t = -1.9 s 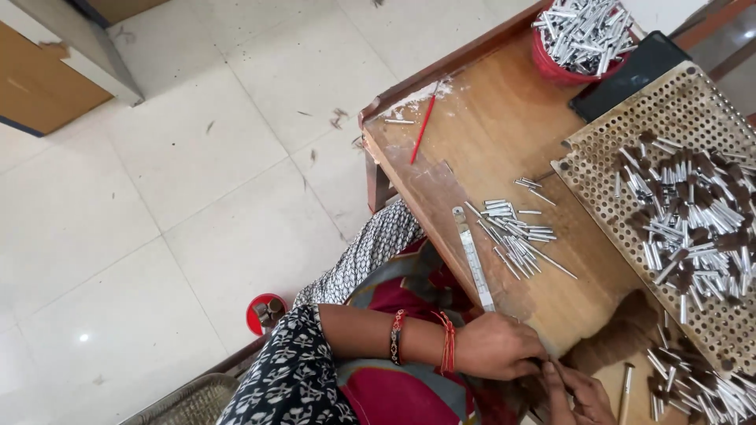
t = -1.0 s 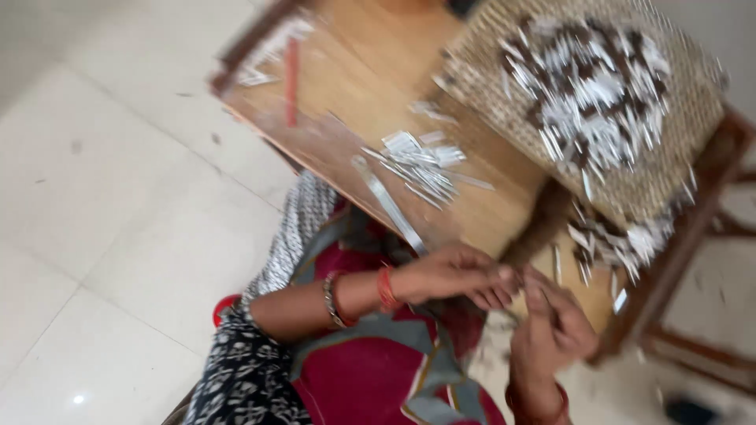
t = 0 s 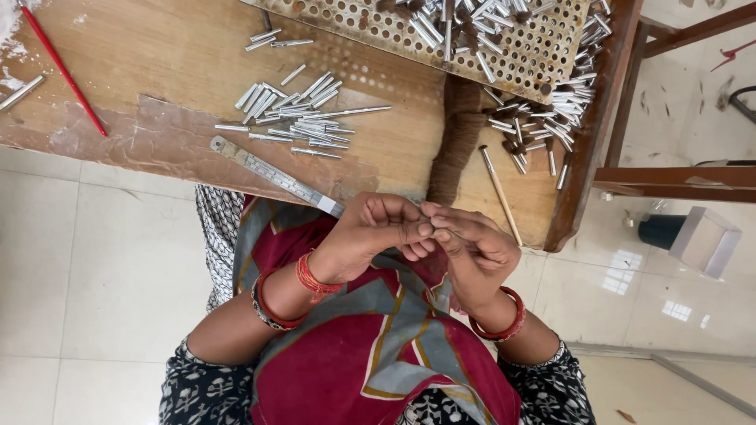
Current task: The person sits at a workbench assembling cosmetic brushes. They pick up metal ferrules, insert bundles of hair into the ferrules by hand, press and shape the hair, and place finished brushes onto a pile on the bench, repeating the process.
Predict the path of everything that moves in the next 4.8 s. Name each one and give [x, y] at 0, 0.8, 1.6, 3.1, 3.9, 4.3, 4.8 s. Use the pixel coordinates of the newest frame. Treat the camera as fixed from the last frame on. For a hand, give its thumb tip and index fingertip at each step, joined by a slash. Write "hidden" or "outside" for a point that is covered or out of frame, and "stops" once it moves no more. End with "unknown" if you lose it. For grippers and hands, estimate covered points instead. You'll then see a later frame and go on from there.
small tuft of brown hair: [432, 230] [427, 250] [423, 239] [440, 250] [452, 258] [446, 254] [447, 248]
left hand: [421, 227]/[429, 230] [422, 248]/[426, 249] [245, 131]/[244, 126] [422, 235]/[418, 230] [421, 239]/[419, 231] [425, 246]/[422, 233] [419, 241]/[416, 232]
right hand: [444, 232]/[441, 222] [436, 256]/[431, 242] [439, 245]/[436, 235] [446, 254]/[449, 240] [439, 262]/[457, 216] [448, 260]/[449, 240] [445, 266]/[463, 238]

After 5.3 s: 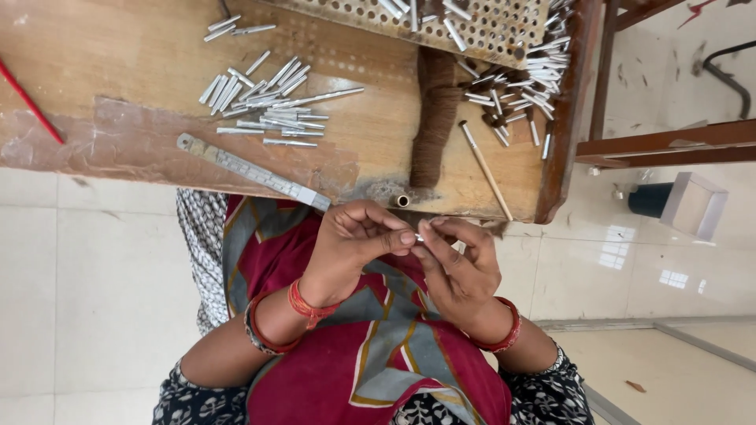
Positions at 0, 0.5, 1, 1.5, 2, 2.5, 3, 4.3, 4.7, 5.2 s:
wooden stick tool with metal tip: [486, 171] [483, 155] [433, 220] [475, 199] [499, 171] stops
silver metal ferrule: [417, 237] [394, 192] [388, 188] [392, 182] [420, 218] [420, 221] [412, 224] [336, 210] [337, 214] [502, 137]
small tuft of brown hair: [424, 240] [416, 202] [404, 187] [392, 172] [398, 189] [404, 206] [409, 222] [327, 204] [329, 209] [490, 118]
left hand: [403, 236]/[399, 225] [389, 195]/[391, 186] [386, 190]/[385, 179] [392, 198]/[392, 181] [413, 230]/[411, 215] [416, 235]/[415, 220] [404, 244]/[394, 216] [295, 212]/[308, 188] [305, 219]/[311, 193] [420, 171]/[424, 153]
right hand: [415, 249]/[428, 224] [488, 169]/[495, 150] [441, 230]/[442, 214] [474, 207]/[479, 194] [428, 224]/[430, 212] [431, 223]/[433, 214] [415, 238]/[416, 227] [353, 220]/[347, 205] [355, 226]/[349, 211] [508, 155]/[509, 141]

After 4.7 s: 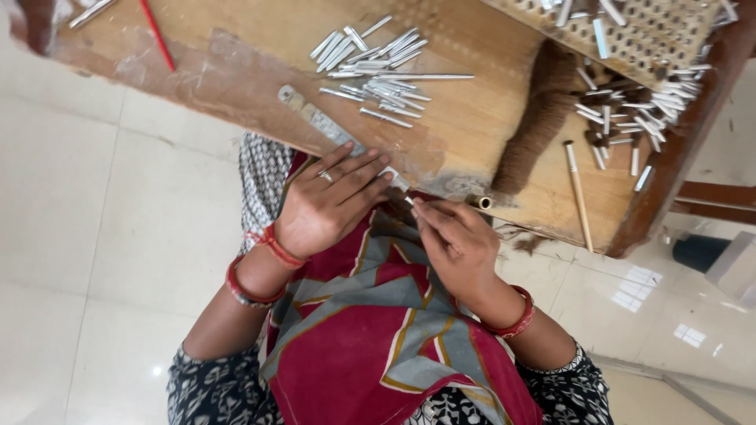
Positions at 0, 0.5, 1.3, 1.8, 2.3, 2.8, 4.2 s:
silver metal ferrule: [411, 202] [597, 158] [590, 156] stops
small tuft of brown hair: [404, 195] [590, 135] stops
left hand: [374, 200]/[387, 175] [504, 175]/[513, 158] [508, 181]/[518, 157] [497, 186]/[511, 163] [502, 177]/[526, 152] [510, 177]/[511, 152] [516, 181]/[528, 162]
right hand: [419, 217]/[419, 200] [593, 177]/[598, 163] [514, 216]/[513, 201] [507, 208]/[508, 203] [506, 219]/[505, 211] [505, 215]/[503, 199] [501, 220]/[508, 203]

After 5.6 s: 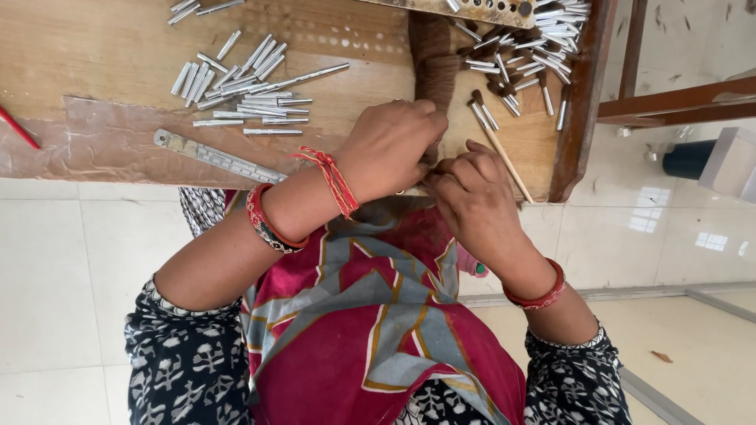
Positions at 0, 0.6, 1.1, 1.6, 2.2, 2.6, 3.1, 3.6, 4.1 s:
small brass shaping cup: [394, 184] [394, 184] [394, 184] [394, 184] [394, 184] [405, 192] [402, 198] [403, 200] [408, 190]
small tuft of brown hair: hidden [417, 187] [408, 208] [407, 231] [416, 207] [416, 194] [418, 200] [415, 201] [412, 191]
left hand: [419, 163]/[427, 142] [417, 162]/[408, 145] [394, 224]/[390, 202] [405, 229]/[402, 229] [389, 209]/[383, 197] [398, 201]/[403, 180] [394, 204]/[401, 179] [394, 212]/[397, 155] [392, 210]/[388, 162]
right hand: [435, 191]/[432, 181] [431, 201]/[427, 182] [422, 217]/[420, 205] [408, 244]/[417, 215] [430, 216]/[431, 205] [426, 199]/[425, 186] [414, 210]/[418, 177] [413, 220]/[415, 188] [413, 197]/[412, 177]

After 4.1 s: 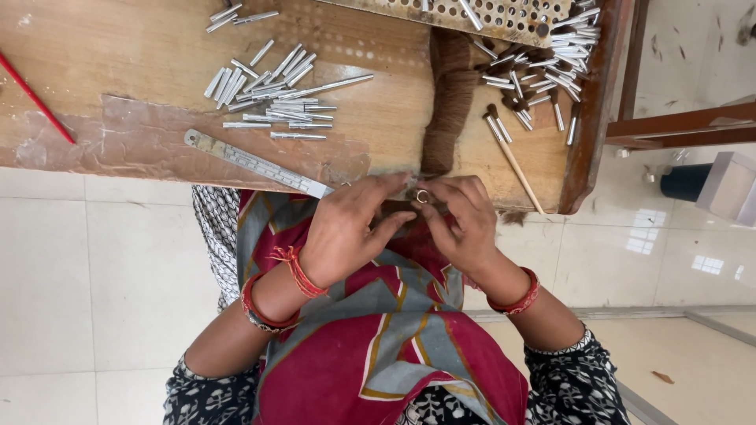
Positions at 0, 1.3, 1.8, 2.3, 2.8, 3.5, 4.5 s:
small tuft of brown hair: [425, 197] [428, 194] [425, 194] [430, 228] [439, 225] [423, 241] [421, 232]
left hand: [406, 214]/[405, 168] [409, 203]/[410, 185] [414, 210]/[408, 189] [414, 227]/[427, 222] [417, 225]/[421, 227] [422, 241]/[423, 244] [289, 169]/[293, 159]
right hand: [426, 203]/[426, 183] [419, 206]/[424, 176] [429, 196]/[429, 186] [443, 228]/[441, 219] [465, 224]/[458, 213] [430, 248]/[428, 236] [435, 239]/[433, 227]

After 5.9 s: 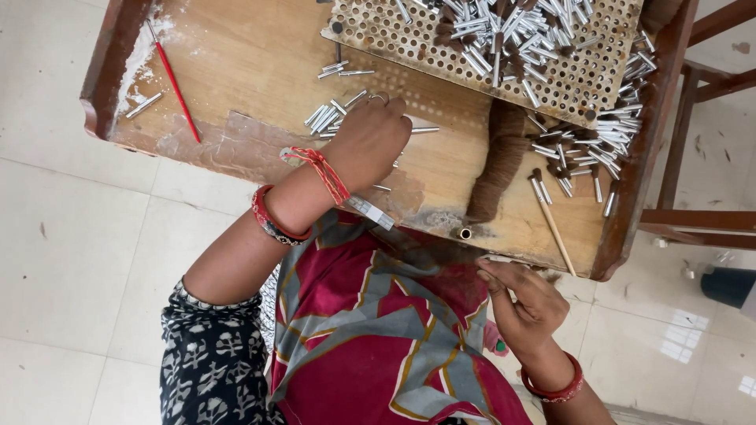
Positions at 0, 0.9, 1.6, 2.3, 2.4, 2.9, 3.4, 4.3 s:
silver metal ferrule: hidden [471, 267] [465, 260] [465, 259] [465, 259] [462, 258] [464, 257] [462, 250]
left hand: [382, 147]/[390, 140] [456, 253]/[456, 248] [454, 247]/[454, 244] [452, 250]/[449, 244] [452, 251]/[449, 245] [454, 259]/[452, 246] [449, 254]/[447, 245] [454, 257]/[458, 243]
right hand: [485, 270]/[489, 260] [480, 273]/[485, 262] [474, 267]/[480, 255] [475, 273]/[476, 253] [474, 272]/[475, 251] [480, 275]/[482, 256] [480, 278]/[491, 254] [467, 264]/[478, 250]

